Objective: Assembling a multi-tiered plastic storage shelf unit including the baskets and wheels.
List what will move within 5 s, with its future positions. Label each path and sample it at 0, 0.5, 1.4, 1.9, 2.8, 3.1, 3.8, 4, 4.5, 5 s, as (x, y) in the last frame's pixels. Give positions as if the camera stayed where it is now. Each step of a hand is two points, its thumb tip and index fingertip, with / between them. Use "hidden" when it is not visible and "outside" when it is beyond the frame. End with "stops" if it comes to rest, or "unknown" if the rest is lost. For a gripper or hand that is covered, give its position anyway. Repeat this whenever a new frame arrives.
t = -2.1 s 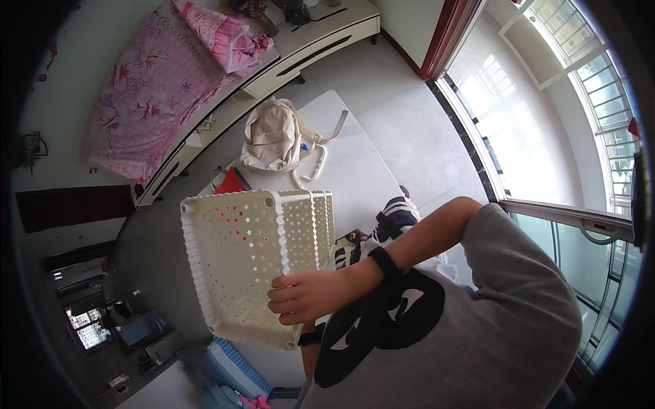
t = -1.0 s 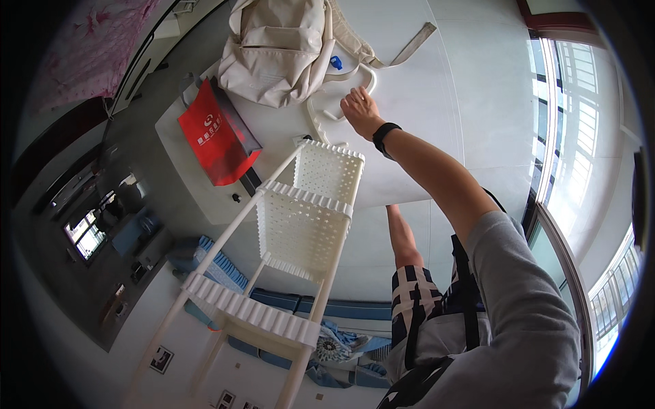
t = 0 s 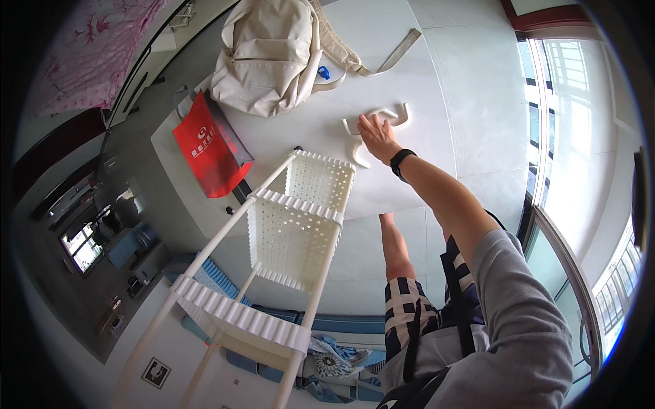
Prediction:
white three-tier plastic basket shelf: (287, 251) (245, 362) outside outside stops
white curved plastic handle: (381, 115) (457, 165) (535, 335) (505, 404) outside outside (143, 384) (132, 396) (121, 384) (129, 391)
white curved plastic handle: (360, 141) (464, 185) outside outside outside outside hidden hidden hidden hidden
left hand: (221, 392)/(213, 383) outside (165, 408)/(146, 382) outside outside outside outside outside outside outside
right hand: (368, 134)/(362, 127) (462, 181)/(466, 181) outside outside outside outside unknown

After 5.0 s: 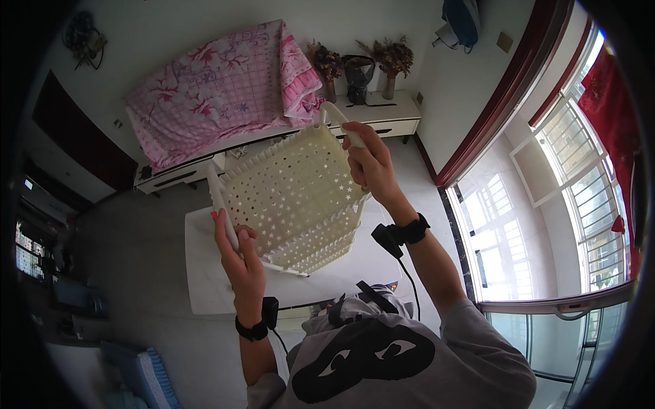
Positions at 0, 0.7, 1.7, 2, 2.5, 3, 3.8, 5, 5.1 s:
white curved plastic handle: (220, 202) (219, 203) (206, 225) (204, 218) (205, 208) (206, 208) (206, 204) (228, 210) (232, 206)
white curved plastic handle: (349, 129) (354, 129) (359, 150) (357, 149) (361, 151) (361, 157) (367, 159) (357, 154) (354, 154)
left hand: (242, 233)/(226, 210) (241, 234)/(233, 217) (219, 244)/(207, 220) (229, 258)/(206, 221) (229, 247)/(208, 213) (226, 246)/(209, 213) (215, 234)/(203, 213) (234, 241)/(222, 215) (236, 238)/(228, 213)
right hand: (355, 150)/(346, 126) (362, 152)/(358, 147) (365, 165)/(353, 147) (369, 165)/(355, 144) (367, 173)/(354, 148) (363, 180)/(352, 155) (372, 177)/(357, 154) (369, 157)/(362, 143) (368, 157)/(360, 142)

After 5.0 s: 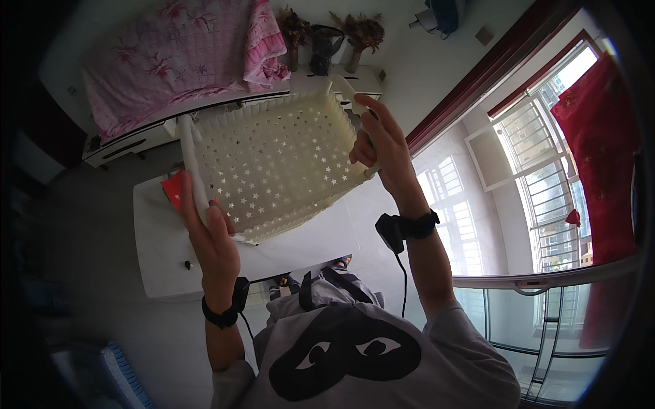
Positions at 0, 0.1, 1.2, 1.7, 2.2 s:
white curved plastic handle: (193, 171) (198, 166) (205, 168) (207, 160) (190, 166)
white curved plastic handle: (358, 108) (354, 108) (359, 127) (364, 123) (352, 126)
left hand: (207, 205)/(190, 175) (209, 202)/(197, 171) (214, 209)/(201, 178) (212, 197)/(201, 167) (224, 227)/(205, 209)
right hand: (366, 114)/(355, 100) (363, 115)/(353, 100) (391, 28)/(380, 9) (354, 85)/(343, 75) (348, 201)/(336, 192)

